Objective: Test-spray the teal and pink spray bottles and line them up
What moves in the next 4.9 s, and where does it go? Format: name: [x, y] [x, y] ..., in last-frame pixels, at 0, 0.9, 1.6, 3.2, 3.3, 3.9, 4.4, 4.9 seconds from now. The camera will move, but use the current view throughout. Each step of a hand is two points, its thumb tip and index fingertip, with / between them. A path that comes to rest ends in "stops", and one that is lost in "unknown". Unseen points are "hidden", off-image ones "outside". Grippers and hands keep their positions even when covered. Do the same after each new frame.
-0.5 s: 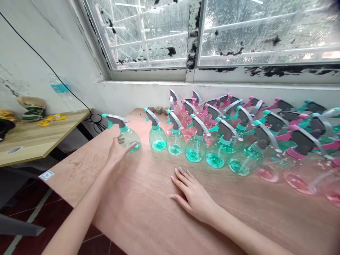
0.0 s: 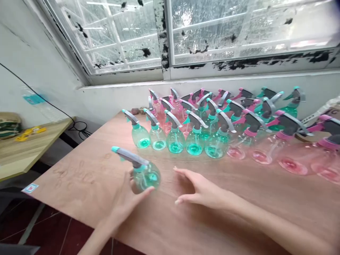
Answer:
pale teal spray bottle: [143, 172] [252, 177] [244, 168] [250, 166] [250, 166] [249, 164] stops
left hand: [151, 185]/[138, 169] [254, 206]/[244, 166] [247, 199]/[233, 161] unknown
right hand: [177, 204]/[174, 170] [241, 167]/[234, 149] [236, 155]/[231, 149] [240, 158]/[233, 147] [240, 159]/[234, 148] [238, 156]/[232, 148] [238, 156]/[238, 153] [241, 154]/[233, 146]

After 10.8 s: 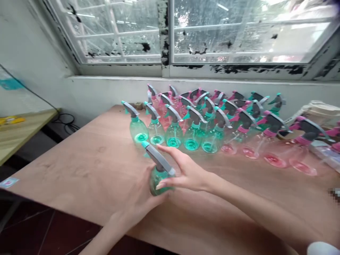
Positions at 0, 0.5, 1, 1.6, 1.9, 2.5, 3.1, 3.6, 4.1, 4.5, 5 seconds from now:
pale teal spray bottle: [161, 174] [105, 141] [118, 128] [119, 123] stops
teal spray bottle: [138, 127] [138, 127] [138, 127] [138, 127] [138, 127] [133, 142] [219, 177] [257, 162] [252, 154] [252, 157] [251, 158]
left hand: [168, 187]/[162, 166] [114, 147]/[100, 141] [123, 134]/[113, 125] [120, 129]/[113, 124] [143, 130]/[131, 125] [138, 145]/[128, 141] [227, 204]/[218, 171] [218, 189]/[220, 160] [214, 182]/[217, 163] stops
right hand: [157, 191]/[156, 147] [176, 184]/[173, 174] [181, 185]/[176, 174] [180, 185]/[176, 175] [180, 185]/[175, 175] [179, 184]/[176, 175] [211, 170]/[211, 148] [246, 154]/[242, 144] [241, 150]/[242, 144] [243, 152]/[242, 148] [242, 153]/[239, 144]

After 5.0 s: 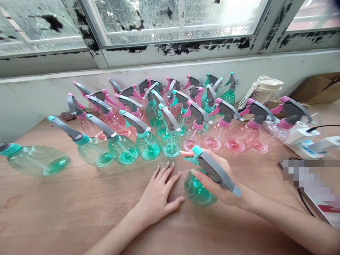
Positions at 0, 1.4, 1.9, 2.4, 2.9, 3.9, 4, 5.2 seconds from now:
teal spray bottle: [202, 181] [202, 182] [203, 183] [203, 183] [204, 183] [205, 183] [206, 188] [170, 200]
left hand: [181, 199]/[181, 175] [181, 199]/[181, 175] [182, 199]/[182, 176] [182, 199]/[182, 176] [182, 199]/[181, 176] [181, 199]/[181, 175] [182, 199]/[181, 175] [106, 168]/[80, 156]
right hand: [194, 171]/[188, 162] [193, 171]/[190, 169] [195, 177]/[190, 161] [196, 177]/[193, 160] [196, 177]/[194, 169] [196, 174]/[198, 177] [196, 177]/[196, 176] [163, 227]/[165, 183]

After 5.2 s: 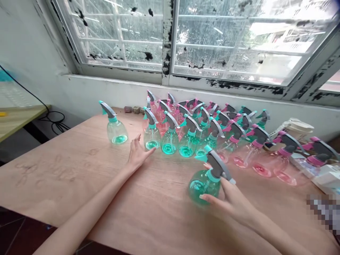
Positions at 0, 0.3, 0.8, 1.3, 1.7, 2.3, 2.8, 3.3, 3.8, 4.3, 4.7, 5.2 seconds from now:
teal spray bottle: [207, 181] [177, 183] [153, 159] [150, 140] [150, 136] [151, 133] stops
light teal spray bottle: [152, 134] [150, 132] [111, 157] [112, 186] [137, 184] [181, 181] [224, 170] [236, 162] stops
left hand: [154, 148]/[141, 134] [155, 145]/[145, 130] [119, 171]/[106, 155] [118, 200]/[105, 177] [138, 201]/[129, 174] [183, 206]/[178, 171] [222, 199]/[214, 165] [203, 179]/[203, 164] stops
right hand: [203, 195]/[205, 168] [170, 200]/[173, 173] [145, 170]/[154, 151] [145, 145]/[154, 130] [147, 140]/[155, 123] [199, 164]/[188, 153] [220, 156]/[221, 148] [224, 156]/[224, 153] [225, 160]/[223, 153] [225, 159]/[224, 154] [225, 159]/[222, 152] [225, 160]/[222, 150]

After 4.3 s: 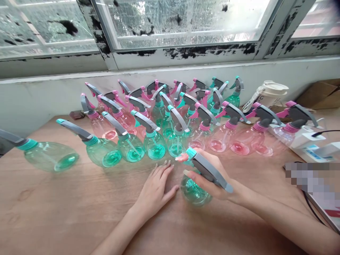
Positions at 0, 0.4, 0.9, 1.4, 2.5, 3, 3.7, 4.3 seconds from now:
light teal spray bottle: [198, 181] [197, 181] [197, 181] [198, 183] [199, 183] [198, 182] [199, 182] [194, 191]
right hand: [187, 174]/[186, 167] [187, 174]/[184, 163] [187, 176]/[182, 161] [188, 172]/[187, 171] [188, 173]/[185, 170] [188, 177]/[183, 162] [187, 176]/[184, 167] [183, 181]/[179, 165]

